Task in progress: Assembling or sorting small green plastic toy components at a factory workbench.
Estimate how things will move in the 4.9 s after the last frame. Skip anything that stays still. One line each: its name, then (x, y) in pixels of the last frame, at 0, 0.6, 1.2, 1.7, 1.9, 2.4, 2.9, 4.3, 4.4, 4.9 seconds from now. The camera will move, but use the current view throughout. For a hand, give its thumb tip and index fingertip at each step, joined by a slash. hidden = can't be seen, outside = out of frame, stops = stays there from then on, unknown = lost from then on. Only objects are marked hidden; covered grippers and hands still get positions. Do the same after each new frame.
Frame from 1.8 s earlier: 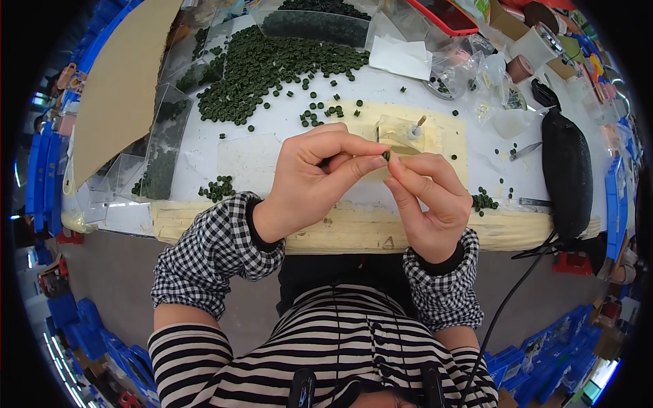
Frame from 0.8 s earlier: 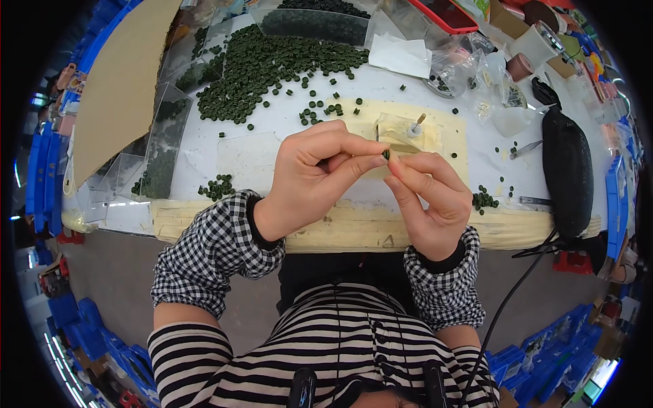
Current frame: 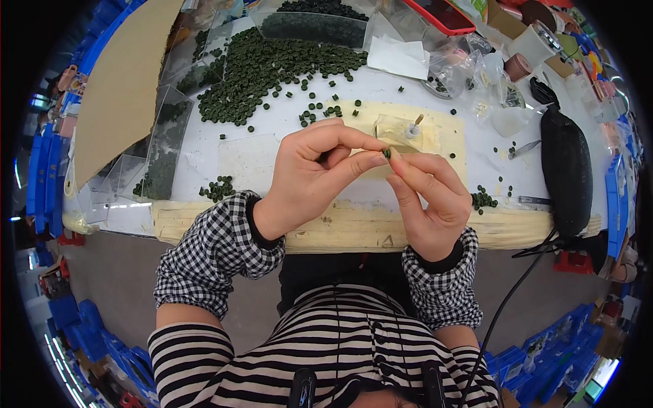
small green plastic wheel: (387, 153) (388, 154) (384, 157) (388, 158) (387, 159) (387, 167) (375, 172) (358, 171) stops
glue applicator needle: (418, 121) (418, 121) (418, 121) (418, 121) (418, 121) (418, 121) (418, 121) (427, 122) (448, 123) (414, 138)
left hand: (373, 161)/(379, 145) (373, 163)/(385, 144) (371, 165)/(384, 148) (373, 166)/(384, 147) (375, 168)/(384, 148) (372, 173)/(381, 157) (366, 179)/(367, 167) (356, 127)/(378, 124) (357, 125)/(379, 127) (361, 133)/(385, 137)
right hand: (389, 179)/(389, 154) (393, 178)/(394, 153) (388, 181)/(388, 157) (393, 179)/(394, 156) (393, 179)/(394, 156) (391, 180)/(392, 156) (408, 168)/(412, 144) (444, 121)/(449, 113) (458, 122)/(466, 115) (432, 131)/(428, 126)

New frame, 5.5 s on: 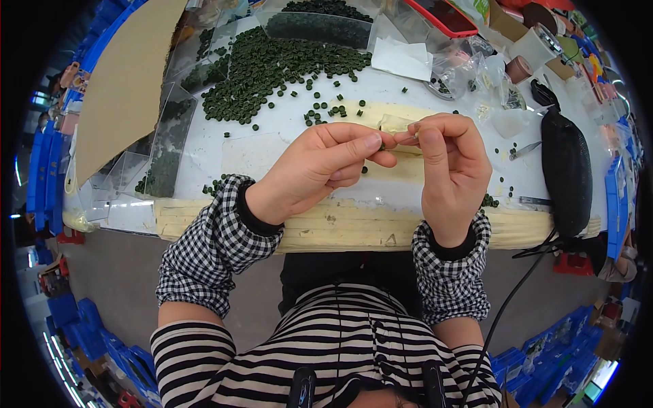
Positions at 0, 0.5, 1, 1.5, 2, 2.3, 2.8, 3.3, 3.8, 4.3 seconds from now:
glue applicator needle: (408, 139) (430, 125) (427, 130) stops
small green plastic wheel: (382, 146) (379, 143) (380, 142) (381, 141) (383, 142) (385, 145) (392, 155) (391, 152) (388, 147) (386, 144)
small green plastic disc: hidden hidden hidden (433, 164) (433, 164) (434, 161) (398, 155) (394, 152) (390, 147) (390, 144)
left hand: (370, 136)/(395, 138) (369, 134)/(388, 138) (370, 138)/(387, 134) (369, 137)/(383, 135) (370, 139)/(386, 135) (372, 143)/(388, 140) (378, 155)/(389, 150) (380, 155)/(386, 146) (378, 153)/(384, 140) (376, 151)/(382, 136)
right hand: (423, 130)/(421, 129) (440, 118)/(446, 121) (486, 169)/(491, 165) (472, 171)/(476, 170) (473, 172)/(475, 168) (440, 171)/(444, 163) (402, 166)/(405, 157) (399, 163)/(404, 156) (396, 165)/(398, 150) (392, 169)/(394, 145)

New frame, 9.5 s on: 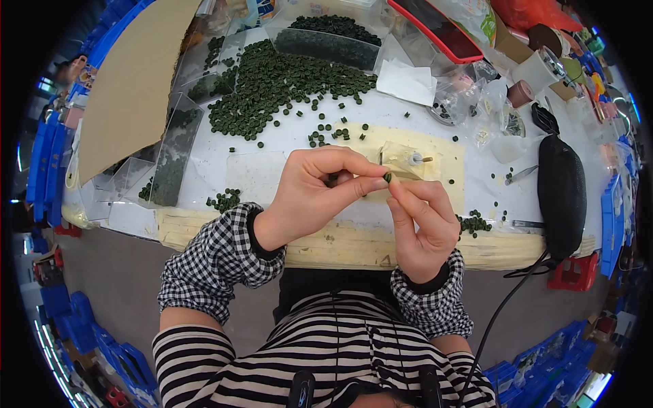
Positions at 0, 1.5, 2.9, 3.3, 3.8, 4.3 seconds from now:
glue applicator needle: (426, 159) (426, 159) (460, 167) (416, 178) (408, 181) (430, 172)
small green plastic wheel: (387, 177) (388, 185) (359, 178) hidden hidden hidden
small green plastic disc: (389, 177) (390, 185) (360, 178) hidden hidden hidden
left hand: (374, 187)/(382, 173) (370, 189)/(384, 178) (358, 149)/(382, 149) (368, 165)/(386, 166) (368, 171)/(385, 179) (366, 172)/(381, 180)
right hand: (387, 201)/(391, 179) (390, 205)/(394, 183) (463, 176)/(470, 163) (427, 178)/(430, 169) (429, 180)/(420, 169) (441, 175)/(440, 168)

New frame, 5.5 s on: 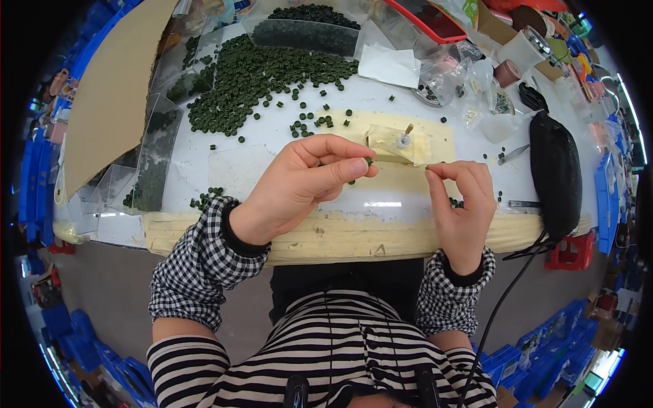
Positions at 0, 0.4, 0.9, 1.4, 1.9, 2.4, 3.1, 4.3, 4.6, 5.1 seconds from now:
small green plastic disc: (426, 166) (375, 169) (370, 164) (374, 162) (374, 167) stops
left hand: (354, 165)/(368, 155) (357, 173)/(372, 166) (356, 164)/(364, 162) (358, 172)/(365, 156) (355, 178)/(365, 165) stops
right hand: (433, 178)/(435, 173) (383, 177)/(388, 168) (374, 186)/(374, 166) (376, 185)/(378, 162) (375, 191)/(372, 167) stops

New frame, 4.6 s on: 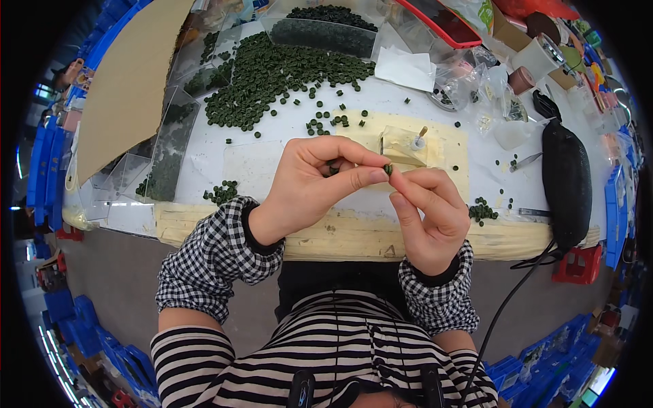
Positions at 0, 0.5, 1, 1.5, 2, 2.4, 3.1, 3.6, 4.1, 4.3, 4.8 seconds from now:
glue applicator needle: (422, 133) (422, 133) (422, 133) (422, 133) (422, 133) (422, 133) (422, 133) (421, 134) (438, 137) (448, 145) (399, 148)
small green plastic wheel: (388, 169) (386, 168) (386, 170) (386, 170) (364, 161) (360, 164) hidden hidden hidden hidden hidden
small green plastic disc: (390, 169) (388, 168) (388, 170) (388, 170) (365, 161) (361, 164) hidden hidden hidden hidden hidden
right hand: (392, 195)/(391, 171) (389, 195)/(388, 171) (390, 195)/(389, 171) (391, 196)/(390, 172) (409, 181)/(411, 159) (412, 179)/(413, 161) (446, 147)/(449, 129) (428, 141)/(432, 135) (454, 139)/(460, 131) (467, 148)/(472, 137) (415, 150)/(413, 145)

